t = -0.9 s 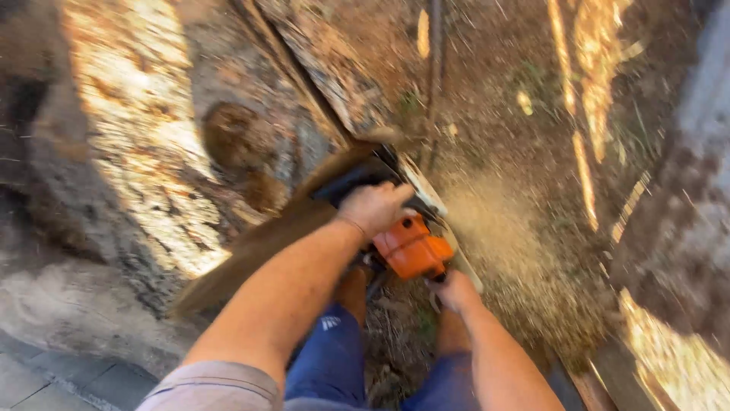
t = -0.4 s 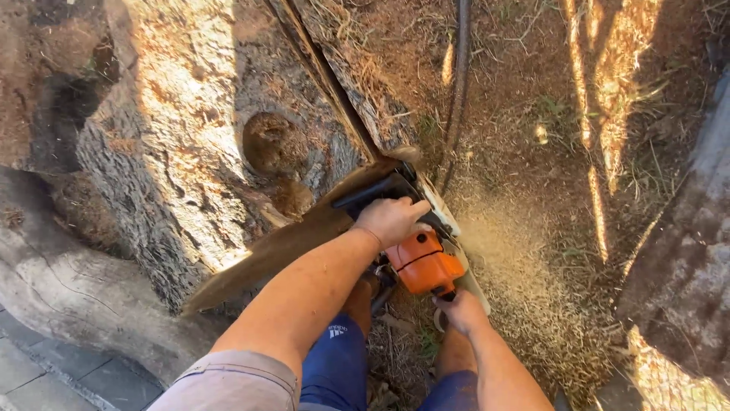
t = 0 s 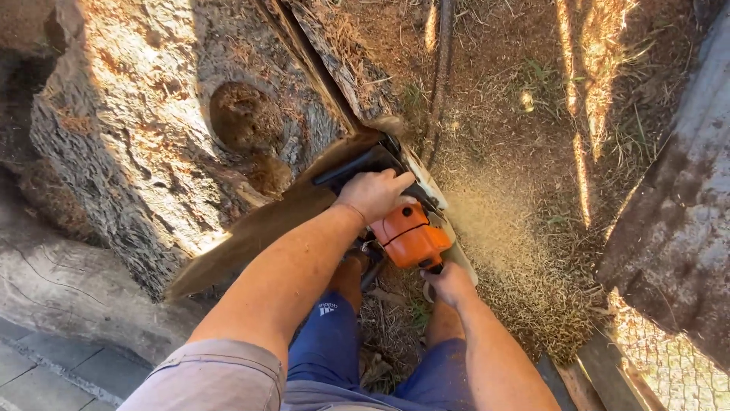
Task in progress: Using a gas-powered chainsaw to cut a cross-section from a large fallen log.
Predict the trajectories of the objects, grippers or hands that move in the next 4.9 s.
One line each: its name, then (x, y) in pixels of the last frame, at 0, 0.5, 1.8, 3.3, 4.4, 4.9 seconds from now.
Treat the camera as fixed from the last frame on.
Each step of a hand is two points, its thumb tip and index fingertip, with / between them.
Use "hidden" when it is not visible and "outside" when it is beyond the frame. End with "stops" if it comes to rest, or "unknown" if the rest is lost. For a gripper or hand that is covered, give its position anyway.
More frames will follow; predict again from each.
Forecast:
left hand: (410, 203)/(410, 181) (409, 201)/(414, 177) (416, 207)/(414, 190) (419, 208)/(415, 197) (409, 196)/(409, 192) (414, 200)/(420, 179)
right hand: (415, 270)/(429, 276) (416, 273)/(430, 279) (420, 266)/(431, 271) (423, 260)/(433, 265) (426, 263)/(429, 258) (425, 255)/(435, 264)

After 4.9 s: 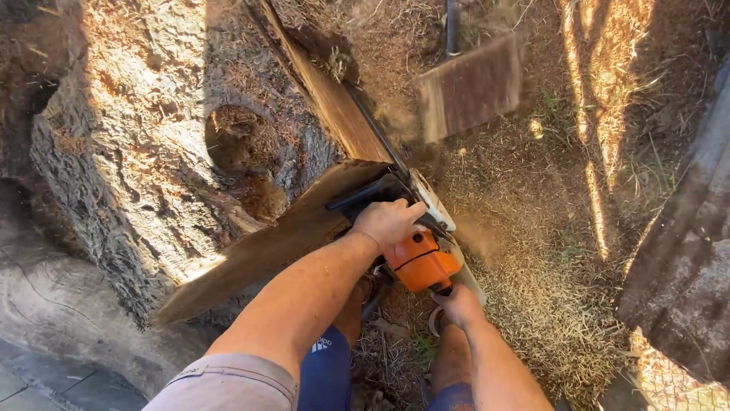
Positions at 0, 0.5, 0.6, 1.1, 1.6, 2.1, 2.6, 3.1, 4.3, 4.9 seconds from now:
right hand: (429, 287)/(440, 297) (431, 294)/(442, 297) (430, 293)/(442, 297) (430, 296)/(441, 299) (429, 298)/(441, 297) (427, 303)/(441, 303) (428, 305)/(442, 304) (426, 304)/(441, 302) (430, 303)/(440, 308) (438, 299)/(448, 298)

